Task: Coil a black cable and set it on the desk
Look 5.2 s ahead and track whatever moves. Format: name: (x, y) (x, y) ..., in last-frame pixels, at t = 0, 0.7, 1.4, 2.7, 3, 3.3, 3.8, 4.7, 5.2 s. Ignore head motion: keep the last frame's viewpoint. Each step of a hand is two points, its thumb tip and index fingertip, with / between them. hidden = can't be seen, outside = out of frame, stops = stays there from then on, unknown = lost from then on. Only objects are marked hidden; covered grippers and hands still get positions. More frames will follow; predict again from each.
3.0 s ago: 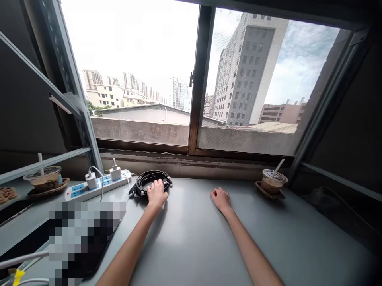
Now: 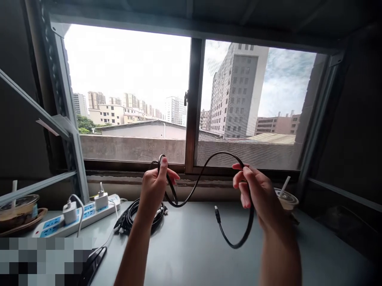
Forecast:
black cable: (202, 187) (211, 188) (230, 207) (218, 232) (221, 226) (220, 223) (228, 227) (212, 196) (201, 213)
left hand: (168, 159)/(179, 181) (153, 157)/(153, 176) (216, 190)/(207, 207) (185, 206)/(181, 212) (193, 217)/(183, 230) (196, 232)/(190, 233) unknown
right hand: (241, 166)/(231, 170) (266, 169)/(261, 154) (226, 183)/(214, 168) (246, 188)/(245, 188) (250, 179)/(250, 183) (239, 176)/(235, 176) (249, 173)/(241, 177) (236, 171)/(227, 159) (202, 205)/(193, 183)

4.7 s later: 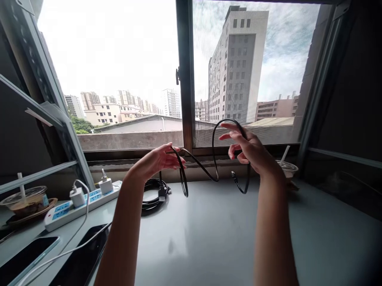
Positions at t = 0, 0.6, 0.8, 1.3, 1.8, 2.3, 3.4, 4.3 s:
black cable: (208, 163) (197, 175) (205, 169) (206, 156) (191, 154) (211, 154) (208, 146) (194, 147)
left hand: (176, 144)/(182, 153) (192, 141)/(199, 153) (194, 142)/(200, 149) (191, 146)/(191, 152) (169, 135)/(163, 156) (198, 156)/(202, 164) (208, 165)/(211, 181) (176, 137)/(177, 144)
right hand: (230, 134)/(221, 126) (197, 167)/(187, 149) (207, 145)/(198, 136) (207, 140)/(201, 126) (204, 138)/(202, 139) (221, 127)/(219, 125) (214, 127)/(209, 126) (209, 131)/(212, 127)

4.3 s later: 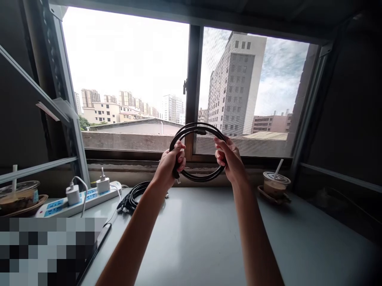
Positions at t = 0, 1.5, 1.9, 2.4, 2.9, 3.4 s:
black cable: (199, 153) (196, 171) (198, 171) (201, 172) (209, 174) (208, 171)
left hand: (184, 142)/(184, 148) (192, 144)/(186, 161) (196, 147)/(181, 162) (194, 147)/(186, 160) (203, 160)/(198, 168) (194, 167)/(189, 172)
right hand: (215, 139)/(216, 136) (204, 147)/(206, 154) (210, 140)/(206, 155) (201, 150)/(203, 146) (211, 146)/(212, 146) (211, 144)/(215, 145)

